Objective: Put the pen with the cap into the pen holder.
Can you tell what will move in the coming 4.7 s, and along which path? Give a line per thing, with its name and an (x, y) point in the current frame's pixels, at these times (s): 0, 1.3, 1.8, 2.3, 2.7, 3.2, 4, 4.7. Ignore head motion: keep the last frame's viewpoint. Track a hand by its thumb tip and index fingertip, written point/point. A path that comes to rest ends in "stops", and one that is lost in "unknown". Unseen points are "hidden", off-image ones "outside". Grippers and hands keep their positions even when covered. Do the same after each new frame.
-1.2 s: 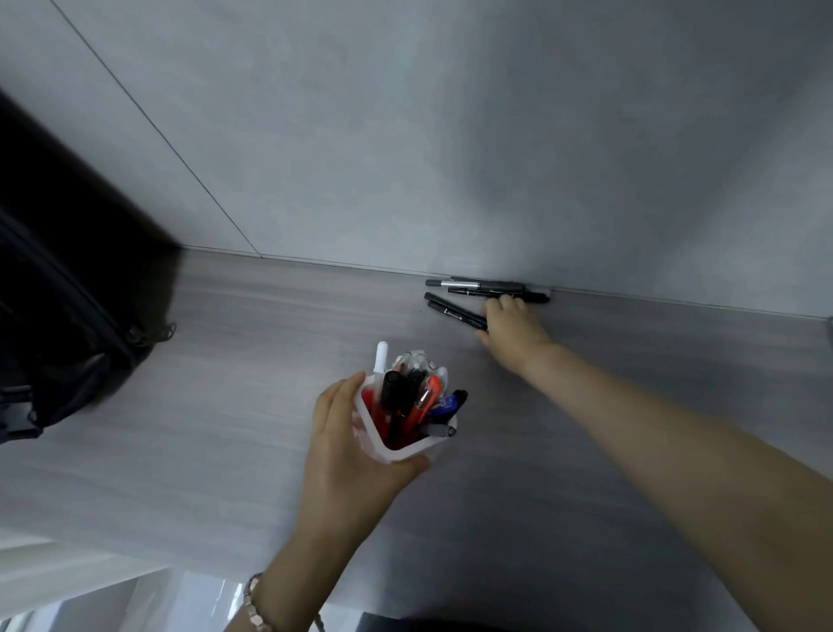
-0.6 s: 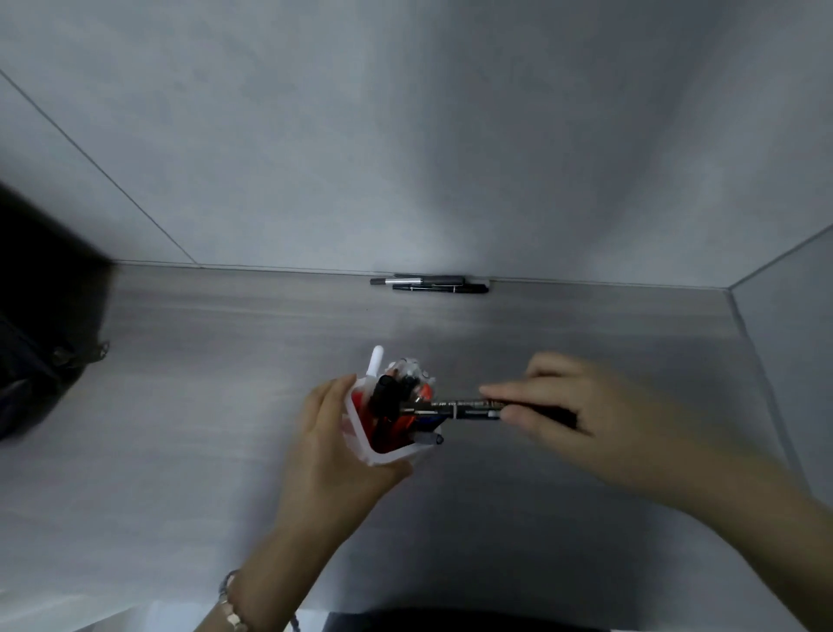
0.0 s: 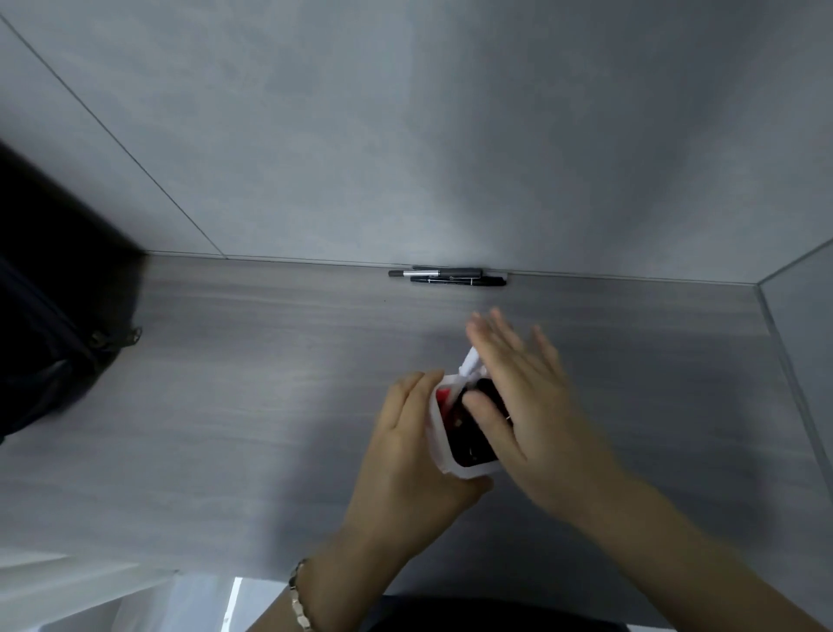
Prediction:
white pen holder with pink base: (466, 425) (401, 409) (453, 449) (439, 425) (387, 405) (378, 381) (290, 311) (259, 286)
black capped pens: (459, 280) (531, 334) (499, 446) hidden hidden hidden hidden hidden
gray capped pen with white label: (436, 272) (436, 272) (436, 272) (436, 272) (453, 290) (445, 331) hidden hidden
left hand: (495, 479)/(453, 374) (421, 452)/(370, 363) (464, 508)/(423, 394) (470, 470)/(415, 375) (409, 453)/(358, 367) (404, 422)/(359, 346) (311, 329)/(270, 265) (237, 308)/(214, 262)
right hand: (454, 392)/(459, 317) (563, 354)/(537, 359) (505, 458)/(489, 419) (452, 352)/(438, 321) (471, 303)/(487, 288) (477, 345)/(467, 341) (451, 367)/(443, 349) (478, 397)/(477, 385)

